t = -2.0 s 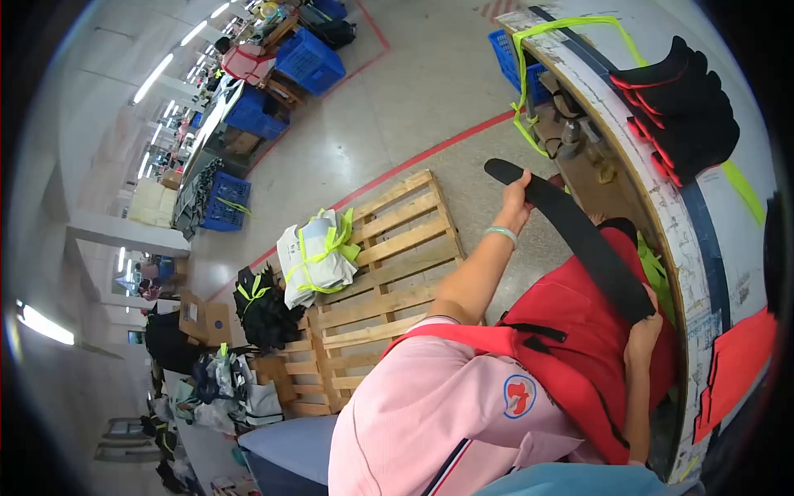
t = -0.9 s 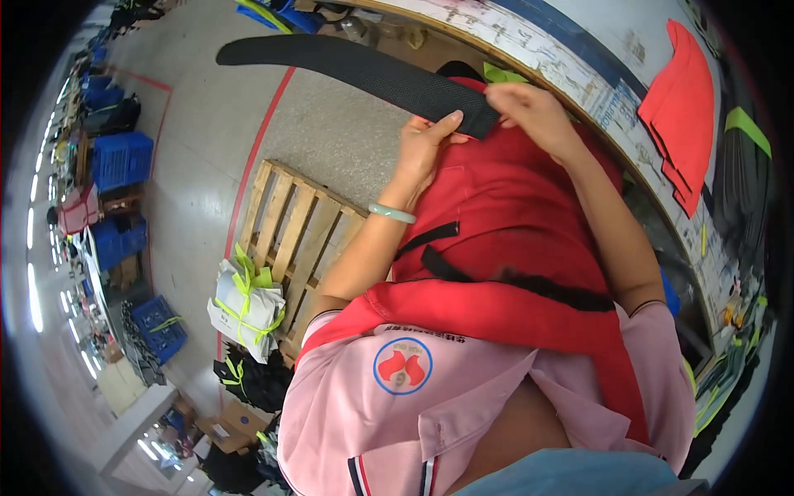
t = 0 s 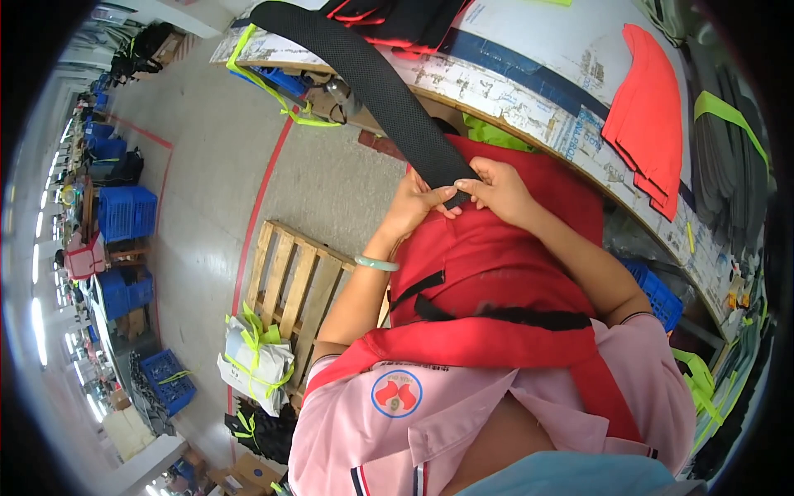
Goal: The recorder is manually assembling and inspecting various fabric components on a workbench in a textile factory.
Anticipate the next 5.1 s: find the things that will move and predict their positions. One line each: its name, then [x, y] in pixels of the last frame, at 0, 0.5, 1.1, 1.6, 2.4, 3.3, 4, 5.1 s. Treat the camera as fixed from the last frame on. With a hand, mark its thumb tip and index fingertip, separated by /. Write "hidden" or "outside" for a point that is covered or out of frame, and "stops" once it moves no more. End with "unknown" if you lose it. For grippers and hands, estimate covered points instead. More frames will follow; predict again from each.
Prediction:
black padded strap with red backing: [376, 84] [458, 45] [466, 30] outside outside stops
red and black fabric strap sleeve: [643, 109] [643, 109] [643, 109] [643, 109] [650, 115] [540, 102] [547, 166] [564, 154]
left hand: [453, 187]/[452, 175] [452, 133]/[456, 142] [454, 106]/[462, 106] [377, 38]/[370, 51] [453, 135]/[463, 139] [555, 159]/[561, 156] [477, 86]/[482, 84] [504, 84]/[510, 80]
right hand: [457, 186]/[467, 189] [474, 142]/[476, 148] [482, 119]/[470, 122] [486, 169]/[478, 178] [635, 154]/[636, 138] [580, 197]/[585, 181] [715, 208]/[719, 199] unknown

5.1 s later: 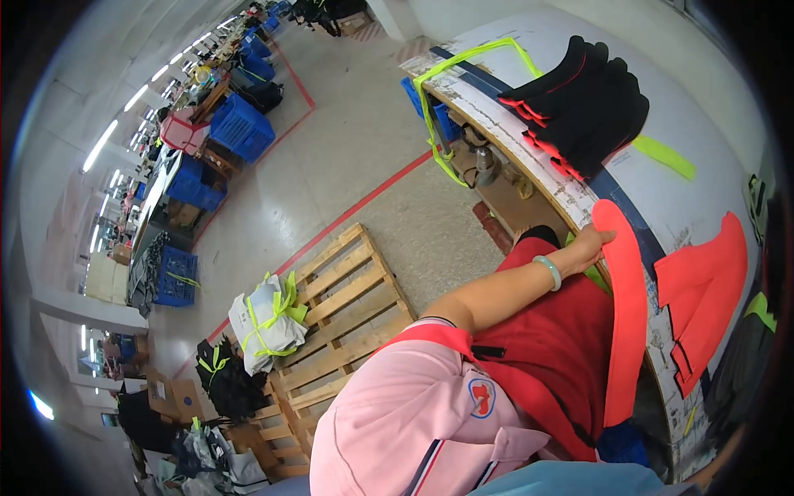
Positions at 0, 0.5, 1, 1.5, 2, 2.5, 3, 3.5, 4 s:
red and black fabric strap sleeve: [628, 304] [627, 305] [627, 307] [609, 231] [605, 229] [590, 263] [597, 249] [574, 269] [600, 285]
grey foam insert strip: hidden hidden [744, 347] [615, 255] [604, 306] [605, 328] [596, 331] [587, 337] [586, 344]
left hand: [612, 227]/[618, 226] [613, 228]/[619, 226] [603, 204]/[615, 205] [591, 214]/[606, 223] [574, 221]/[591, 229] [575, 229]/[591, 238] [570, 233]/[585, 241] [561, 273]/[572, 275] [555, 286]/[569, 285]

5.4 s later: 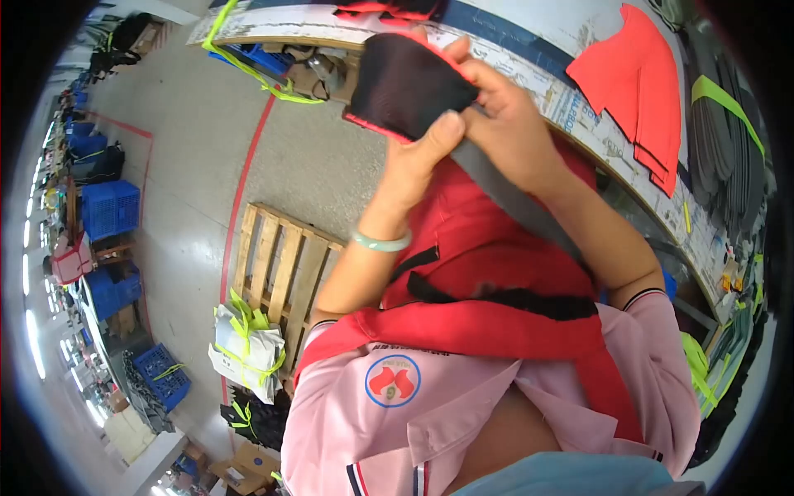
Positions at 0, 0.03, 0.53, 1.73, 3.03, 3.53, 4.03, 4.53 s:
red and black fabric strap sleeve: [407, 84] [399, 79] [392, 86] [377, 114] [374, 112] [375, 105] [383, 101] [388, 101]
grey foam insert strip: [506, 196] [501, 196] [483, 186] [492, 163] [516, 186] [503, 187] [509, 190] [508, 201]
left hand: [448, 111]/[441, 60] [442, 91]/[435, 39] [417, 89]/[438, 76] [412, 85]/[425, 86] [425, 94]/[428, 99] [422, 90]/[427, 95] [418, 95]/[441, 102] [426, 104]/[436, 99]
right hand: [450, 115]/[444, 92] [439, 116]/[432, 89] [436, 99]/[434, 53] [452, 136]/[421, 104] [466, 156]/[432, 119] [447, 143]/[432, 128] [458, 153]/[439, 134] [462, 169]/[446, 144]

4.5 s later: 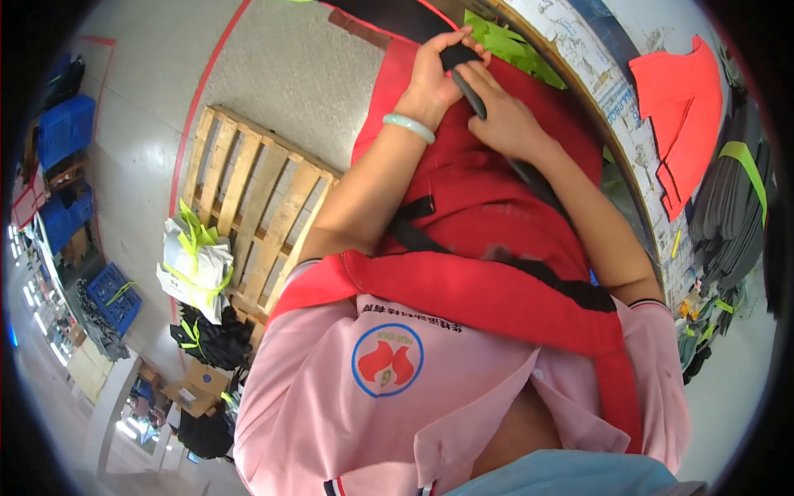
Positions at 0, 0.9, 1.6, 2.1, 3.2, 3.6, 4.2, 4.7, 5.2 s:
red and black fabric strap sleeve: [409, 17] [421, 20] [425, 24] [425, 21] [429, 25] [433, 24] [454, 47] [454, 42] [441, 26]
grey foam insert strip: [519, 167] [514, 136] [508, 144] [509, 139] [509, 138] [510, 138] [481, 105] [468, 91] [466, 82]
left hand: [455, 33]/[468, 31] [471, 37]/[482, 41] [466, 34]/[479, 39] [470, 34]/[474, 39] [465, 31]/[473, 39] [469, 31]/[471, 37] [460, 26]/[473, 35] [460, 33]/[469, 38] [471, 30]/[474, 39]
right hand: [476, 117]/[466, 84] [472, 93]/[456, 67] [473, 100]/[457, 60] [472, 97]/[460, 75] [471, 93]/[459, 58] [478, 96]/[467, 70] [483, 113]/[468, 79] [475, 110]/[458, 68] [474, 95]/[462, 70]

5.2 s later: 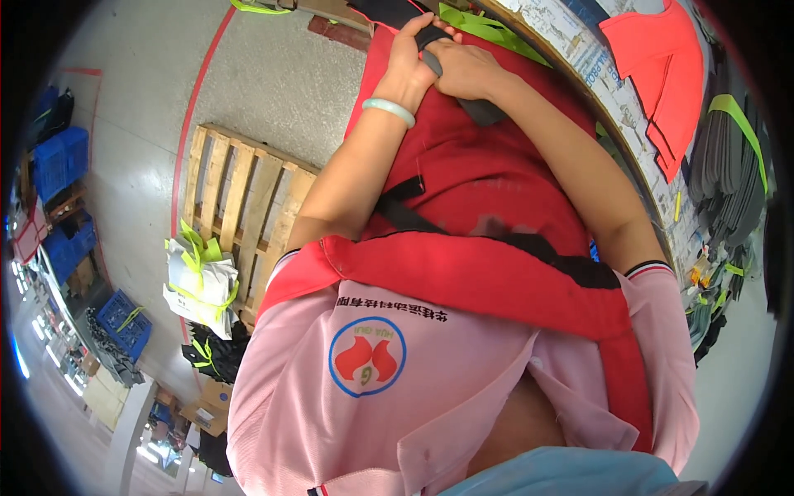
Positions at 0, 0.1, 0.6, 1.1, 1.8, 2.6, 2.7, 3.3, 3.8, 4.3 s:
red and black fabric strap sleeve: [403, 15] [398, 16] [426, 39] [423, 32] [393, 14] [399, 7] [402, 14] [399, 17] [402, 19] [321, 9]
grey foam insert strip: [437, 66] [433, 74] [451, 86] [439, 72] [447, 86] [431, 64] [444, 75] [426, 71] [429, 71] hidden
left hand: [434, 14]/[438, 22] [428, 20]/[433, 22] [429, 15]/[442, 23] [425, 11]/[433, 20] [422, 19]/[433, 22] [421, 17]/[450, 22] [419, 16]/[447, 21] [413, 19]/[428, 21] [418, 22]/[435, 20] [376, 32]/[394, 29]
right hand: [446, 77]/[432, 54] [448, 96]/[432, 70] [461, 106]/[443, 69] [456, 94]/[429, 53] [459, 106]/[436, 67] [452, 60]/[426, 43] [463, 76]/[436, 57] [448, 88]/[432, 65] [444, 73]/[429, 60] [436, 106]/[421, 93]

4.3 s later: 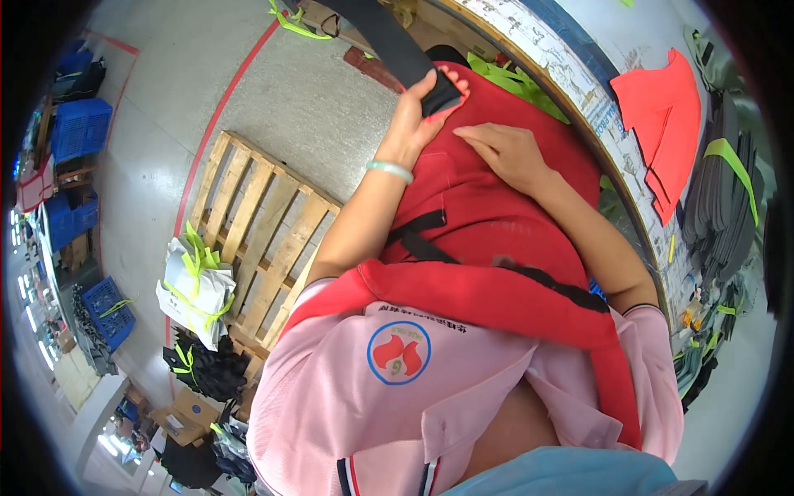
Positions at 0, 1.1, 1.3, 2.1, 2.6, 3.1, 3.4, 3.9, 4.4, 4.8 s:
red and black fabric strap sleeve: [387, 40] [556, 11] [587, 55] [391, 27] [392, 57] [398, 65] [400, 42] [364, 35] [392, 43] [393, 55]
left hand: [430, 71]/[444, 71] [529, 146]/[525, 163] [499, 169]/[502, 179] [471, 71]/[480, 76] [459, 77]/[471, 82] [447, 73]/[462, 76] [462, 84]/[465, 84] [448, 84]/[448, 79] [470, 107]/[472, 105] [487, 146]/[484, 148]
right hand: [472, 144]/[460, 131] [550, 9]/[524, 15] outside [496, 119]/[491, 97] [496, 101]/[511, 112] [505, 107]/[511, 91] [473, 135]/[469, 139] [502, 101]/[494, 120] [489, 123]/[486, 129] [486, 119]/[487, 122]

